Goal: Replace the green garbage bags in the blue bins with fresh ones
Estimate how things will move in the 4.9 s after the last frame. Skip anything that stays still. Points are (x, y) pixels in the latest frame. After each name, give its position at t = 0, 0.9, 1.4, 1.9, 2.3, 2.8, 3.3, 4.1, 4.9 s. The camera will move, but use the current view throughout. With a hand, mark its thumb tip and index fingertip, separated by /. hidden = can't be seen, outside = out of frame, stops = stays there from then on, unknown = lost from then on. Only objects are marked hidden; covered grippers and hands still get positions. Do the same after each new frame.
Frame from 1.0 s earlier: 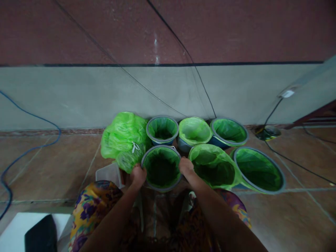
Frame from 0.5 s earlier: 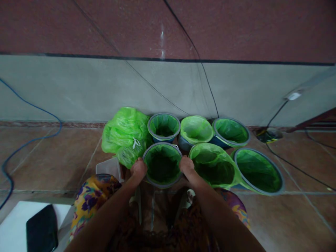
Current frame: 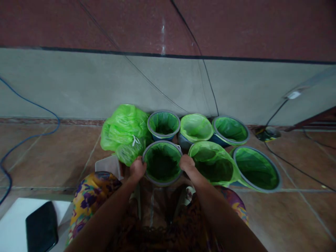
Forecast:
grey plastic bin rim ring: (163, 162) (162, 160) (163, 162) (171, 132) (197, 118) (186, 118) (181, 120) (183, 116) (179, 117)
left hand: (144, 163)/(142, 159) (143, 161)/(141, 156) (144, 165)/(143, 161) (141, 151)/(142, 153) (146, 155)/(144, 155) (148, 168)/(149, 166) (154, 187)/(158, 184) (147, 172)/(153, 172) (162, 196)/(165, 193)
right hand: (183, 164)/(182, 160) (185, 155)/(184, 155) (185, 157)/(183, 157) (186, 145)/(186, 144) (188, 141)/(190, 142) (187, 141)/(188, 142) (187, 143)/(188, 143) (188, 140)/(190, 141) (186, 141)/(187, 142)

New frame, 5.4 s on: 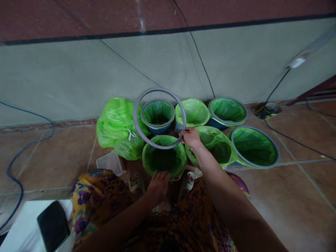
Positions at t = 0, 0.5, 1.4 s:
grey plastic bin rim ring: (160, 118) (164, 114) (165, 110)
blue bin with green liner: (164, 157) (161, 153) (159, 153)
left hand: (165, 185)/(170, 175) (150, 171)/(152, 172) (169, 175)/(168, 164)

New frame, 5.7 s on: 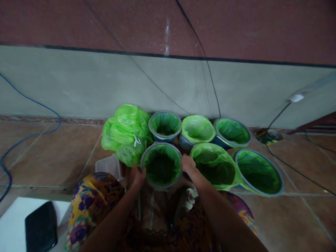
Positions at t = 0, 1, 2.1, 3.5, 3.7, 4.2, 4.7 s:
black smartphone: (41, 227) (41, 227) (41, 227) (41, 227) (41, 227) (44, 234) (38, 232)
left hand: (144, 169)/(138, 164) (155, 172)/(152, 171) (158, 174)/(156, 173) unknown
right hand: (183, 163)/(183, 162) (184, 160)/(182, 159) (191, 167)/(188, 166) (185, 158)/(187, 159) (183, 158)/(183, 157) unknown

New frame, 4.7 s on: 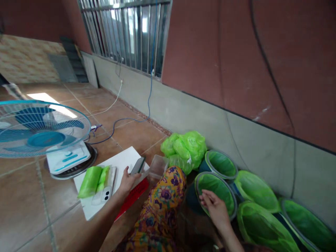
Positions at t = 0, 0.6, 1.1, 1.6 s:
black smartphone: (138, 167) (196, 212) (191, 215) (195, 212)
left hand: (140, 173)/(128, 167) (199, 241)/(188, 194) (189, 206)/(205, 235) (190, 206)/(205, 225)
right hand: (202, 194)/(201, 193) (240, 210)/(205, 193) (228, 204)/(202, 194) (212, 222)/(204, 219)

